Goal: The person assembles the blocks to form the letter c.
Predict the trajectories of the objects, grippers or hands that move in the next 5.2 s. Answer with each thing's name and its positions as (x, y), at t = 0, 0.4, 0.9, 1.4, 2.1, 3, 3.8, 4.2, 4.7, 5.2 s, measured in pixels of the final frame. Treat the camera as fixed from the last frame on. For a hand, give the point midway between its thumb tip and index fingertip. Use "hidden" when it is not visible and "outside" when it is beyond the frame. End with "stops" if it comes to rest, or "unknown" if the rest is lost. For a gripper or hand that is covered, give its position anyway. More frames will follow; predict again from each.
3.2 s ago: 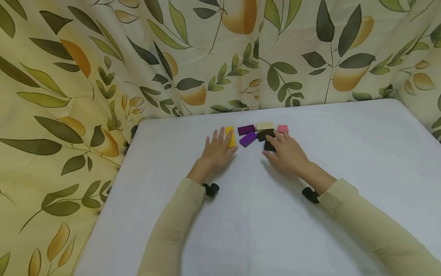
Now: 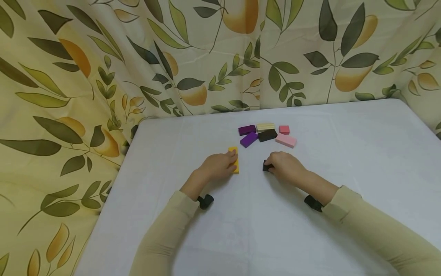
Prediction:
yellow block: (234, 160) (236, 164) (238, 167) (239, 169) (240, 172) stops
black block: (268, 166) (267, 169) (267, 173) (267, 177) (263, 185) (255, 194) (249, 197) stops
left hand: (245, 160) (247, 164) (249, 168) (250, 170) (251, 173) stops
right hand: (276, 167) (275, 170) (274, 174) (274, 177) (268, 186) (259, 195) (252, 198) stops

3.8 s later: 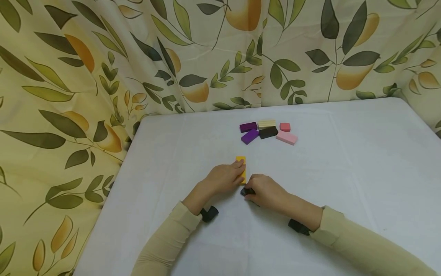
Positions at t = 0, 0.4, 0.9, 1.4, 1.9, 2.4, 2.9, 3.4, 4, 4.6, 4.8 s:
right hand: (253, 193) (252, 193) (251, 193) (251, 193) (252, 193) (252, 190) (259, 168) (267, 151) (278, 140) (287, 134) (291, 134)

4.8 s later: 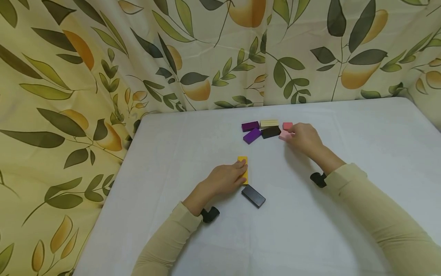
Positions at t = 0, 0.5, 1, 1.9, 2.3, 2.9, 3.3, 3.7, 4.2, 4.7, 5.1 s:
light pink block: (288, 137) (287, 137) (285, 141) (267, 150) (266, 150) (265, 151) (266, 153) (266, 155) (265, 157) (262, 157) (258, 155)
right hand: (295, 134) (298, 135) (294, 142) (277, 152) (276, 155) (273, 155) (276, 147) (272, 153) (274, 158) (269, 158) (264, 155)

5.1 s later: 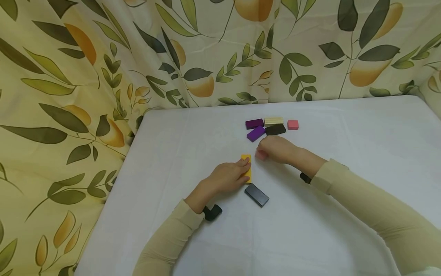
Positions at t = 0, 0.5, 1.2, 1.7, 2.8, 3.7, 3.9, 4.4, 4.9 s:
light pink block: (263, 153) (259, 151) (254, 149) stops
right hand: (268, 154) (263, 151) (257, 150) (256, 150) (255, 151) (254, 148) (258, 145) (277, 133) (285, 131)

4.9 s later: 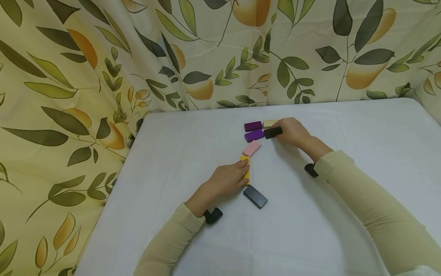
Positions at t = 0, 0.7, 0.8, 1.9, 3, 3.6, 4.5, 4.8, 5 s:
black block: (273, 133) (273, 133) (272, 133) (279, 141) (283, 150) (287, 161) (287, 173) (286, 178) (286, 181)
left hand: (257, 173) (257, 177) (258, 179) (267, 201) (262, 200) stops
right hand: (283, 133) (278, 134) (277, 134) (285, 142) (291, 151) (294, 163) (295, 176) (294, 180) (294, 183)

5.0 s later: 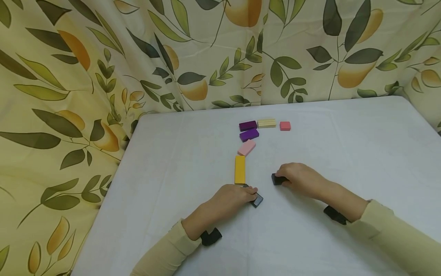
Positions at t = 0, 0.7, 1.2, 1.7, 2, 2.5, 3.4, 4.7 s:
black block: (280, 179) (278, 187) (277, 191) (276, 196) (276, 196) (275, 199) (272, 204) (273, 205)
right hand: (288, 181) (286, 190) (285, 195) (282, 200) (281, 199) (279, 203) (274, 207) (274, 207)

